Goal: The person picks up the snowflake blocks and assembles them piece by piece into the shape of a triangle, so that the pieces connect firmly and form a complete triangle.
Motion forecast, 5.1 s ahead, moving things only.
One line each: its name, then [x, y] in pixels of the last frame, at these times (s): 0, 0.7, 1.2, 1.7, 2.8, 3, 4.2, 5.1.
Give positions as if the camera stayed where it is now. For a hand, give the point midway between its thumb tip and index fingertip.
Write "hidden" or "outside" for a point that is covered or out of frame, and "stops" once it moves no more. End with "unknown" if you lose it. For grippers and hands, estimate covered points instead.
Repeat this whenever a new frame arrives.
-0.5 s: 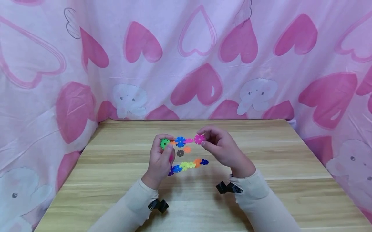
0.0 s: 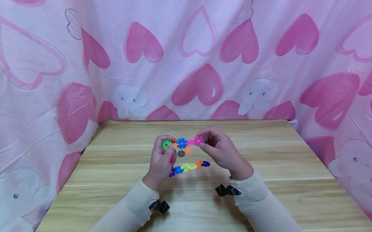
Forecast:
orange snowflake block: [188, 151] [188, 151] [188, 151] [188, 151] [202, 155] [203, 159] [205, 136] [205, 141]
right hand: [198, 141] [197, 143] [199, 134] [195, 140] [202, 158] [204, 161] [205, 137] [204, 142]

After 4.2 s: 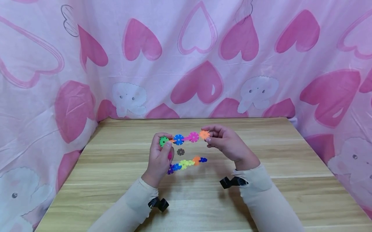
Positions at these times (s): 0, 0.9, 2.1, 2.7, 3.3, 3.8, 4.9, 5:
pink snowflake block: [194, 137] [195, 141] [196, 141] [199, 141] [198, 141] [199, 142] [197, 139] [197, 140]
orange snowflake block: [205, 135] [205, 140] [205, 141] [207, 142] [207, 142] [208, 142] [207, 139] [206, 139]
right hand: [204, 136] [203, 141] [193, 143] [194, 144] [194, 143] [194, 144] [200, 134] [205, 128]

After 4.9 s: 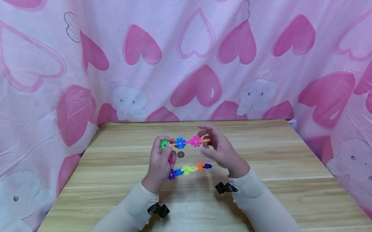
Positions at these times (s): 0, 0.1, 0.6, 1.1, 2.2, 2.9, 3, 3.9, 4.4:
brown snowflake block: [180, 155] [180, 155] [180, 155] [181, 153] [204, 158] [204, 147] [207, 138] [210, 135] [210, 136]
right hand: [199, 136] [204, 130] [194, 141] [187, 147] [204, 163] [204, 147] [205, 138] [209, 134] [206, 135]

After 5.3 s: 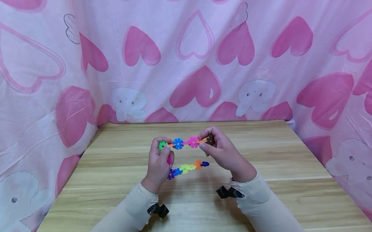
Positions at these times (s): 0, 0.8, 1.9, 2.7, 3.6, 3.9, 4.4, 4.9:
multicolored snowflake block assembly: [178, 144] [182, 146] [172, 140] [168, 137] [181, 143] [183, 144] [187, 148] [183, 145]
pink snowflake block: [194, 142] [197, 144] [188, 136] [182, 131] [194, 133] [195, 134] [196, 135] [190, 132]
orange snowflake block: [202, 141] [205, 143] [195, 134] [190, 128] [200, 130] [202, 129] [202, 130] [193, 125]
brown snowflake block: [210, 139] [213, 141] [202, 131] [198, 124] [207, 124] [209, 124] [206, 124] [196, 119]
left hand: [170, 143] [175, 146] [164, 142] [160, 141] [175, 149] [177, 150] [184, 149] [182, 145]
right hand: [201, 141] [202, 146] [202, 137] [198, 143] [207, 129] [209, 129] [209, 127] [204, 137]

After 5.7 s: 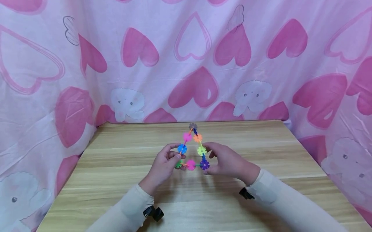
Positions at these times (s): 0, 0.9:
multicolored snowflake block assembly: [183, 149] [187, 159]
pink snowflake block: [188, 137] [190, 150]
orange snowflake block: [191, 131] [192, 145]
brown snowflake block: [193, 127] [193, 142]
left hand: [181, 150] [187, 167]
right hand: [204, 160] [206, 167]

